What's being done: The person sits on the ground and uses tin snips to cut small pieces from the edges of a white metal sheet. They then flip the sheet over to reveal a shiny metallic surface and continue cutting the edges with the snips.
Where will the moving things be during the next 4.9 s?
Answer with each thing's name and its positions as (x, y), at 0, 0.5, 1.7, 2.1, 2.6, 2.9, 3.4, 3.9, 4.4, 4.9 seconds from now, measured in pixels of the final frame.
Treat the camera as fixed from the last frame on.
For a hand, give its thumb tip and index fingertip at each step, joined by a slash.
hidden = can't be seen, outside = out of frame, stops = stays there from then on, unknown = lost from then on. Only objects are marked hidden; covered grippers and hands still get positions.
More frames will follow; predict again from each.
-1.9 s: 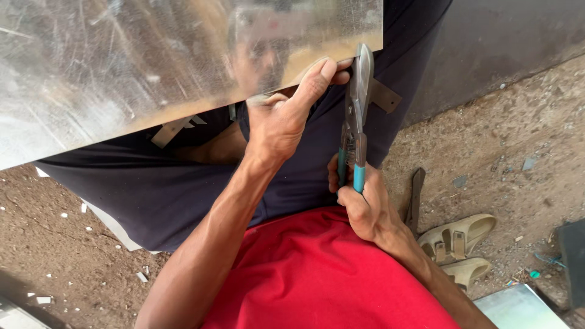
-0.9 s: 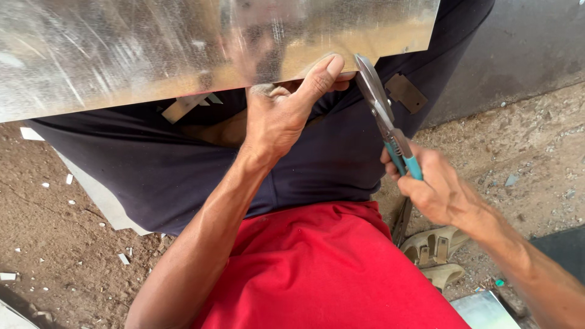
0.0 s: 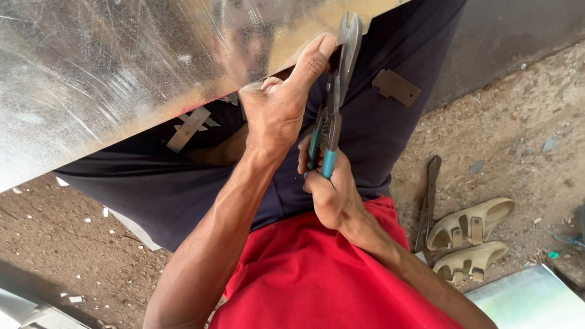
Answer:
large shiny metal sheet: (155, 59) (171, 59) (113, 57) (91, 61) (91, 82) (108, 68) (75, 83) (106, 66) (126, 62) (94, 77)
tin snips with teal handles: (334, 102) (380, 107) (319, 98) (362, 141) (371, 163) (382, 162) (365, 146) (289, 109) (312, 95) (277, 108)
left hand: (318, 59)/(317, 42) (294, 59)/(304, 50) (297, 61)/(295, 41) (324, 57)/(320, 64) (344, 82)/(332, 75) (362, 84)/(357, 66) (81, 146)/(90, 146) (157, 93)/(178, 76) (176, 87)/(190, 74) (235, 63)/(236, 44)
right hand: (312, 180)/(302, 159) (408, 172)/(389, 151) (298, 173)/(293, 162) (369, 195)/(367, 186) (365, 214)/(355, 205) (372, 214)/(362, 207) (367, 196)/(357, 191) (326, 166)/(309, 149) (346, 133)/(344, 131) (268, 186)/(261, 179)

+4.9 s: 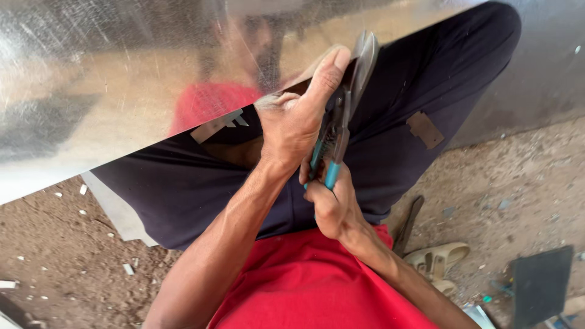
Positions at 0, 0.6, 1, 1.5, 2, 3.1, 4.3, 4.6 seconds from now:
large shiny metal sheet: (192, 59) (215, 27) (181, 59) (77, 110) (79, 117) (89, 127) outside (11, 137)
tin snips with teal handles: (343, 121) (366, 142) (388, 153) (406, 117) (238, 123) (280, 120) (338, 198) (338, 198)
left hand: (336, 74)/(334, 56) (352, 46)/(348, 42) (238, 138)/(226, 91) (34, 197)/(46, 178) (101, 150)/(122, 119) (226, 92)/(224, 73) (23, 216)/(9, 217) outside
right hand: (319, 193)/(313, 184) (372, 196)/(367, 189) (394, 200)/(375, 180) (384, 188)/(369, 170) (288, 168)/(263, 147) (277, 198)/(268, 187) (274, 123)/(284, 104) (245, 92)/(243, 67)

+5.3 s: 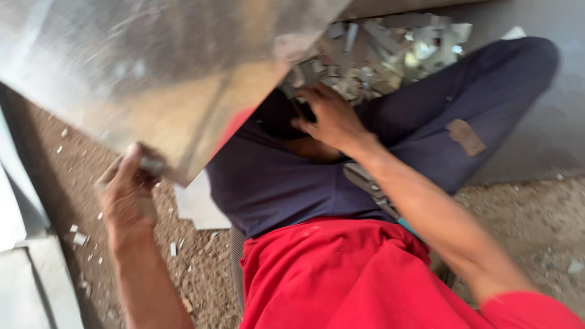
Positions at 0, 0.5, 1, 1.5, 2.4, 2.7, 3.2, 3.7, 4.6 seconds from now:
large shiny metal sheet: (165, 69) (278, 59) (274, 47) (274, 46) (258, 13) (311, 14) outside (344, 6) (311, 31)
tin snips with teal handles: (377, 194) (377, 194) (377, 194) (377, 194) (377, 194) (380, 199) (422, 172) (427, 144) (413, 194)
small brown notched metal template: (466, 137) (454, 143) (417, 48) (460, 80) (366, 99) stops
left hand: (130, 145)/(134, 147) (295, 119)/(298, 131) (339, 93)/(347, 108) (344, 99)/(339, 129) (295, 85)/(292, 89) (380, 96)/(380, 100) (421, 86)/(417, 89) (425, 79)/(416, 70) (304, 87)/(292, 74)
right hand: (302, 111)/(304, 85) (435, 147)/(449, 133) (429, 65)/(434, 52) (444, 97)/(439, 77) (423, 220)/(433, 185) (416, 244)/(423, 224) (418, 224)/(401, 201) (426, 194)/(405, 176) (420, 221)/(418, 218)

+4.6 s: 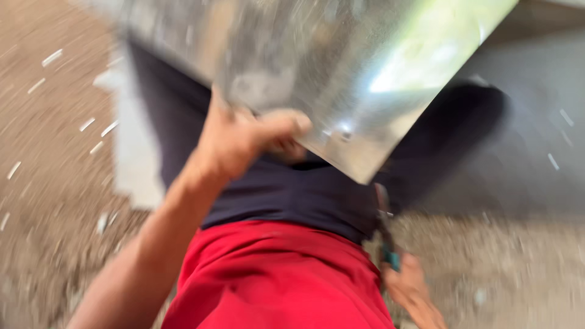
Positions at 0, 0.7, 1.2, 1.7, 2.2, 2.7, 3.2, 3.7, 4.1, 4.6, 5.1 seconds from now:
large shiny metal sheet: (320, 59) (219, 52) (222, 61) (236, 58) (254, 42) (253, 33) (210, 29) (119, 60) (113, 70) (160, 55) (325, 13)
tin snips with teal handles: (386, 230) (278, 173) (255, 157) (263, 159) (266, 136) (281, 134) (340, 162) (205, 128) (192, 118) (243, 112) (404, 150)
rectangular metal offcut strip: hidden hidden hidden hidden (299, 143) (261, 136) (269, 127) (277, 118) stops
left hand: (300, 119)/(289, 99) (205, 131)/(215, 129) (204, 132)/(213, 129) (219, 133)/(230, 140) (243, 137)/(251, 147) (233, 135)/(232, 138) (231, 115)/(238, 116) (111, 134)/(119, 117) (105, 129)/(111, 109) (121, 85)/(134, 102) (410, 82)/(410, 80)
right hand: (387, 258)/(385, 254) (336, 222)/(321, 196) (315, 208)/(296, 181) (315, 197)/(304, 188) (323, 188)/(318, 182) (328, 180)/(326, 176) (373, 199)/(364, 197) (278, 160)/(261, 147) (264, 135)/(257, 131) (319, 150)/(311, 146) (355, 208)/(343, 168)

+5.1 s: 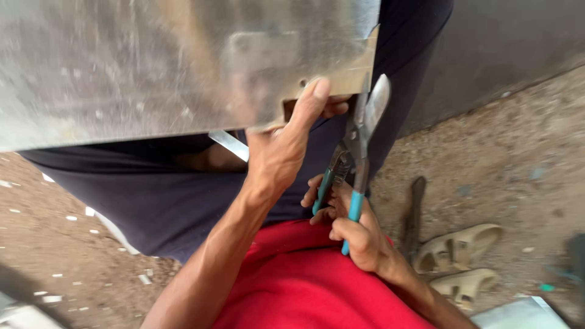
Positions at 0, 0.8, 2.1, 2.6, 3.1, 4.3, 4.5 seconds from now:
large shiny metal sheet: (192, 66) (214, 65) (155, 127) (5, 51) outside outside outside
tin snips with teal handles: (355, 154) (352, 141) (285, 152) (320, 179) hidden (336, 196) (336, 196)
left hand: (320, 89)/(325, 80) (326, 92)/(336, 95) (178, 182)/(176, 155) (187, 166)/(184, 149) outside/(29, 204) outside (132, 171)/(153, 184)
right hand: (338, 225)/(310, 184) (343, 208)/(323, 180) (322, 183)/(317, 177) (332, 194)/(335, 192) unknown

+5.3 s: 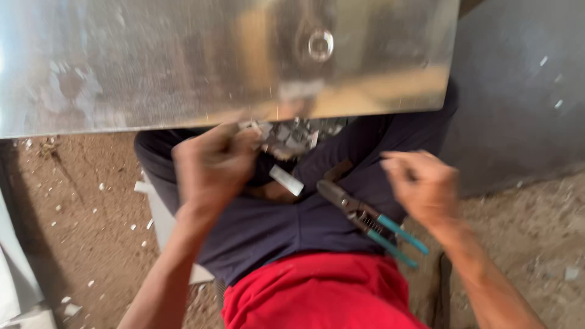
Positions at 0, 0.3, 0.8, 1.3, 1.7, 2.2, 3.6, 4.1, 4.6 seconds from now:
large shiny metal sheet: (229, 59) (240, 63) (292, 67) (295, 68) (290, 71) (286, 78) (246, 136) (253, 139) (253, 123)
tin snips with teal handles: (361, 217) (361, 217) (361, 217) (361, 217) (361, 217) (361, 217) (367, 159) (381, 161) (369, 208)
small brown notched metal template: (338, 170) (339, 170) (407, 138) (465, 137) (399, 146) (440, 132) (386, 158) stops
left hand: (258, 133)/(256, 127) (342, 103)/(401, 67) (357, 101)/(419, 73) (363, 103)/(410, 80) (359, 107)/(411, 81) (358, 111)/(412, 81) (271, 181)/(282, 183) (252, 180)/(258, 170) (316, 144)/(310, 123)
right hand: (391, 155)/(387, 150) (362, 164)/(363, 159) (427, 113)/(434, 106) (477, 151)/(473, 136) (426, 143)/(434, 132) (435, 124)/(443, 118) (400, 206)/(376, 183) (413, 190)/(410, 188) (357, 262)/(341, 233)

